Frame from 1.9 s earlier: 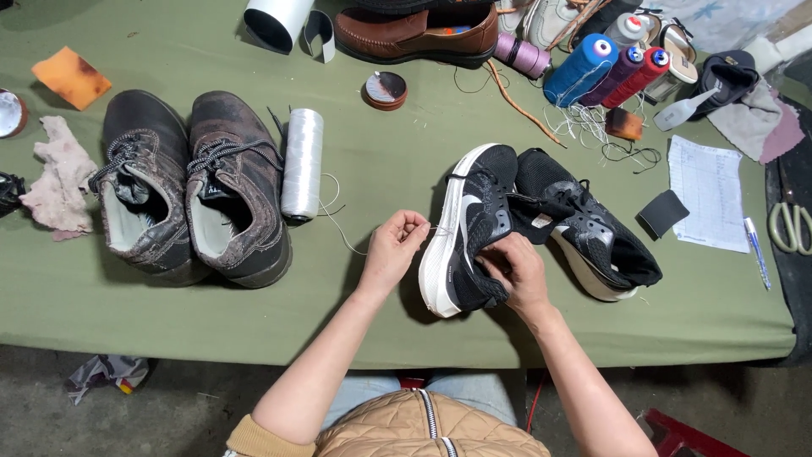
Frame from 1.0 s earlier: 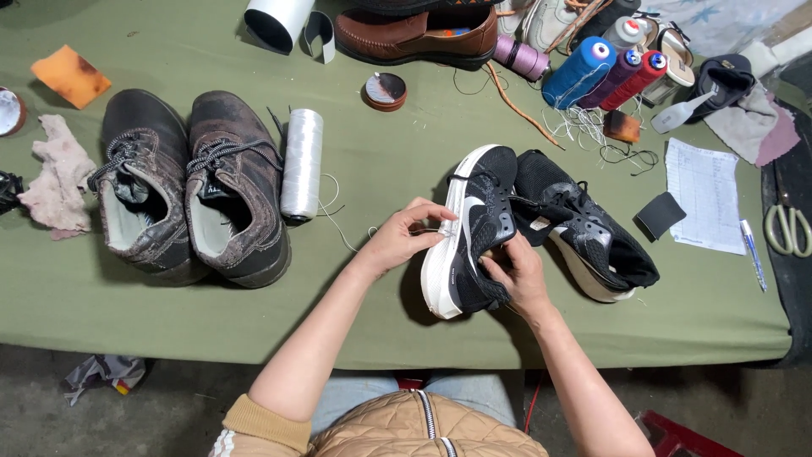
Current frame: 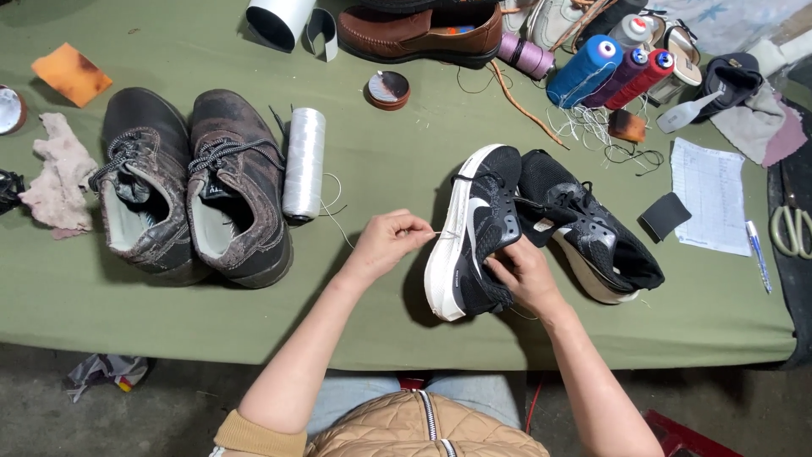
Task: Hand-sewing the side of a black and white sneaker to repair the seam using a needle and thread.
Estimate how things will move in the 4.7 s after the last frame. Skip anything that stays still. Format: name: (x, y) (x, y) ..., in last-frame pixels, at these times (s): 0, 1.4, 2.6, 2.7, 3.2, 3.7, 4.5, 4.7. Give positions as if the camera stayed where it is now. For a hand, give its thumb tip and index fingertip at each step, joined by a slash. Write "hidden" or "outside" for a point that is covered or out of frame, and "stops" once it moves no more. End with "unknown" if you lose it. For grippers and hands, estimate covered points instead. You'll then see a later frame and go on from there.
black and white sneaker: (473, 232) (473, 233) (479, 244) (480, 243) (478, 244) (478, 248) (486, 242) (487, 241)
length of white thread: (440, 234) (441, 235) (437, 233) (438, 232) (437, 224) (432, 218) (376, 233) (376, 233)
left hand: (431, 237)/(432, 233) (433, 234)/(431, 239) (432, 223)/(425, 225) (431, 222)/(425, 226) (430, 216)/(426, 221) (428, 218)/(425, 211) (438, 264)/(428, 252) (437, 262)/(428, 249)
right hand: (486, 258)/(494, 256) (481, 254)/(485, 255) (459, 275)/(457, 271) (458, 273)/(455, 269) (458, 271)/(458, 268) (463, 275)/(463, 273) (458, 282)/(458, 273) (465, 285)/(455, 273)

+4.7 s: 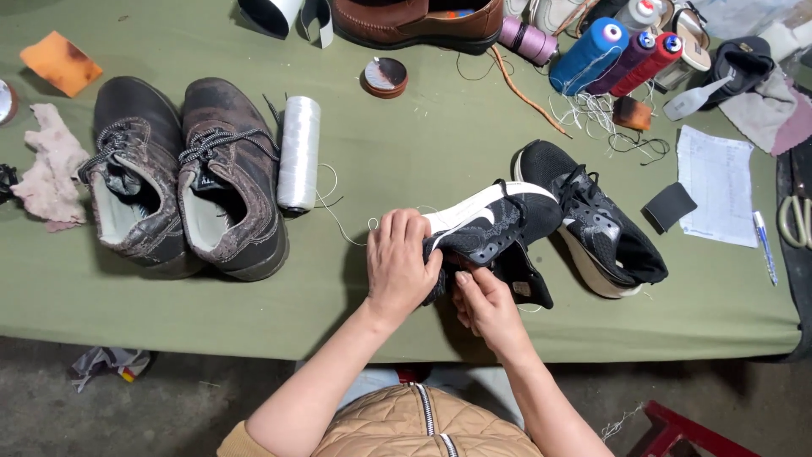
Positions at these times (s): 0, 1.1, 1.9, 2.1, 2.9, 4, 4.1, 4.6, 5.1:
black and white sneaker: (485, 234) (457, 222) (441, 218) (443, 219) (445, 218) (424, 205) stops
wooden-handled sewing awl: (462, 275) (561, 259) (577, 284) stops
length of white thread: (372, 225) (372, 225) (432, 217) (434, 214) (435, 239) (424, 208) (416, 212) (420, 216) (379, 230)
left hand: (433, 254)/(424, 242) (415, 232)/(396, 204) (409, 218)/(404, 204) (408, 219)/(398, 194) (415, 231)/(418, 229) (399, 256)/(405, 235) (377, 228)/(384, 194) (358, 223)/(370, 227) (204, 213)/(235, 219)
right hand: (462, 278)/(453, 266) (557, 279)/(561, 258) (446, 209)/(447, 212) (452, 200)/(444, 208) (446, 235)/(457, 249) (442, 227)/(435, 199) (439, 224)/(439, 214) (520, 175)/(501, 176) (691, 137)/(689, 160)

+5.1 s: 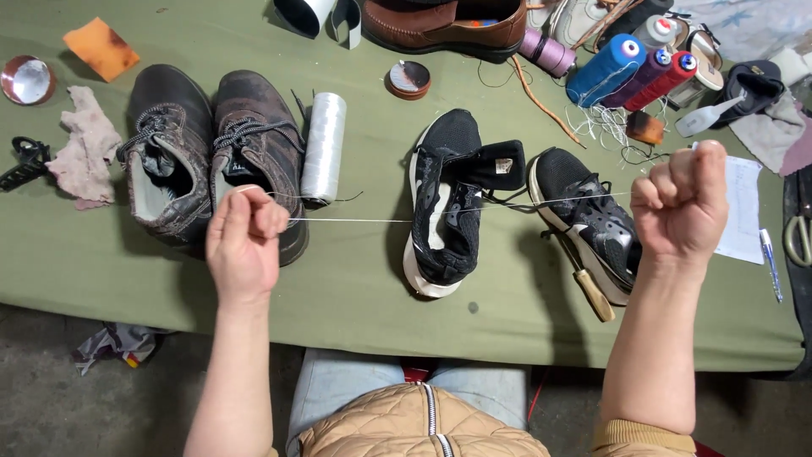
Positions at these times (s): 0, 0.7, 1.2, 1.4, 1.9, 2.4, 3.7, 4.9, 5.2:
black and white sneaker: (445, 203) (445, 203) (445, 203) (445, 203) (464, 220) (486, 231) (465, 225) (466, 212) (471, 216)
length of white thread: (406, 221) (428, 225) (423, 205) (410, 211) (354, 226) (397, 228) (495, 252) (463, 233) (456, 238)
left hand: (238, 196)/(265, 205) (220, 183)/(248, 191) (288, 193)/(264, 186) (306, 170)/(312, 155) (423, 225)/(423, 228) (444, 218)/(448, 230) (434, 220)/(421, 226) (418, 234)/(414, 230) (428, 238)/(426, 233)
right hand: (707, 149)/(704, 171) (694, 181)/(690, 185) (675, 198)/(663, 201) (652, 220)/(644, 217) (461, 235)/(470, 223) (543, 222)/(538, 245) (608, 269)/(596, 291) (475, 279)/(480, 244) (470, 263)/(477, 238)

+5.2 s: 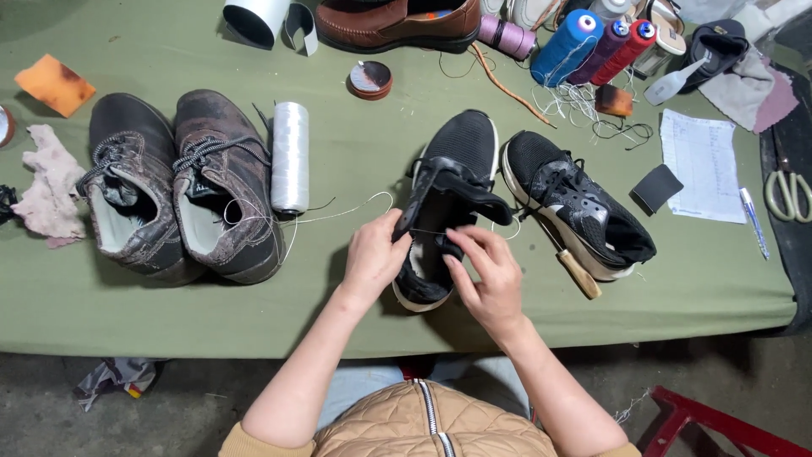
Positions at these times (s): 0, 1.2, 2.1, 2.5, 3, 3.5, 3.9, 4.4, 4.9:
black and white sneaker: (447, 208) (450, 220) (470, 222) (458, 216) (460, 217) (466, 219) (455, 215) (451, 215) (458, 217)
length of white thread: (431, 232) (442, 237) (412, 234) (460, 238) (422, 213) (424, 212) (402, 198) (425, 199) (393, 198)
left hand: (406, 235)/(404, 231) (423, 242)/(413, 228) (471, 313)/(461, 253) (426, 258)/(418, 220) (414, 216)/(419, 222) (412, 205)/(413, 215) (407, 204)/(412, 216) (344, 200)/(353, 214) (453, 243)/(424, 236)
right hand: (447, 256)/(450, 230) (460, 241)/(453, 239) (497, 256)/(490, 254) (497, 253)/(490, 259) (500, 211)/(492, 218) (514, 216)/(507, 223) (505, 210)/(497, 217) (618, 288)/(633, 320) (564, 281)/(577, 255)

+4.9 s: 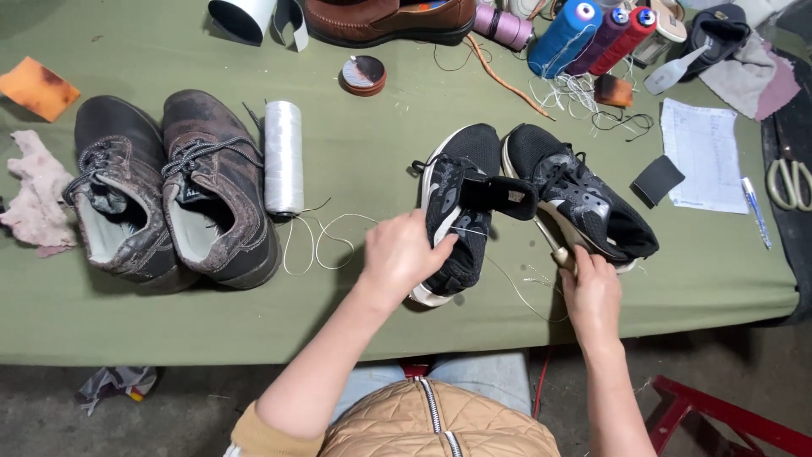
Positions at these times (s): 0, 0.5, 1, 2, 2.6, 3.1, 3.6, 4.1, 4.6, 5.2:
black and white sneaker: (457, 213) (453, 212) (455, 211) (478, 214) (471, 210) (470, 209) (483, 217) stops
wooden-handled sewing awl: (562, 256) (536, 288) (465, 246) (505, 258) (494, 245) (483, 241) (506, 255) stops
left hand: (451, 240)/(423, 233) (409, 237)/(398, 236) (413, 232)/(402, 239) (467, 308)/(461, 242) (451, 294)/(423, 231) (449, 293)/(420, 231) (461, 306)/(461, 244) (461, 303)/(463, 243) (462, 305)/(466, 246) (464, 310)/(467, 246)
right hand: (565, 275)/(577, 248) (535, 304)/(537, 277) (474, 254)/(469, 243) (502, 264)/(498, 244) (496, 252)/(496, 238) (485, 246)/(486, 232) (502, 261)/(498, 242) (503, 260)/(502, 241) (499, 256)/(501, 240) (499, 255)/(495, 241)

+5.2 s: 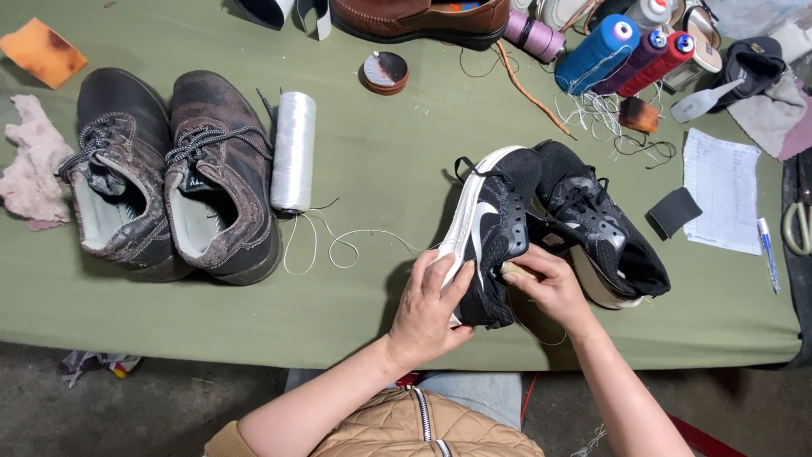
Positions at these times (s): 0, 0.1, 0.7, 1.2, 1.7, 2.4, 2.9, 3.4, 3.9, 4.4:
black and white sneaker: (490, 235) (485, 234) (479, 225) (474, 225) (489, 239) (485, 229) (482, 222) (490, 221) (479, 223) (472, 221)
wooden-handled sewing awl: (511, 270) (508, 269) (482, 259) (473, 253) (507, 281) (498, 264) (511, 255) (487, 260) (495, 261) (481, 254)
left hand: (462, 326)/(472, 264) (461, 326)/(469, 261) (458, 305)/(435, 247) (444, 303)/(419, 242) (457, 317)/(461, 263) (456, 315)/(457, 253) (441, 298)/(426, 235) (436, 246)/(459, 231) (435, 224)/(432, 227) (418, 231)/(421, 225)
right hand: (503, 275)/(501, 260) (499, 273)/(500, 259) (486, 270)/(480, 252) (482, 262)/(476, 252) (504, 288)/(505, 267) (493, 276)/(495, 256) (518, 264)/(516, 250) (491, 273)/(491, 253) (499, 274)/(501, 256) (485, 267)/(487, 252)

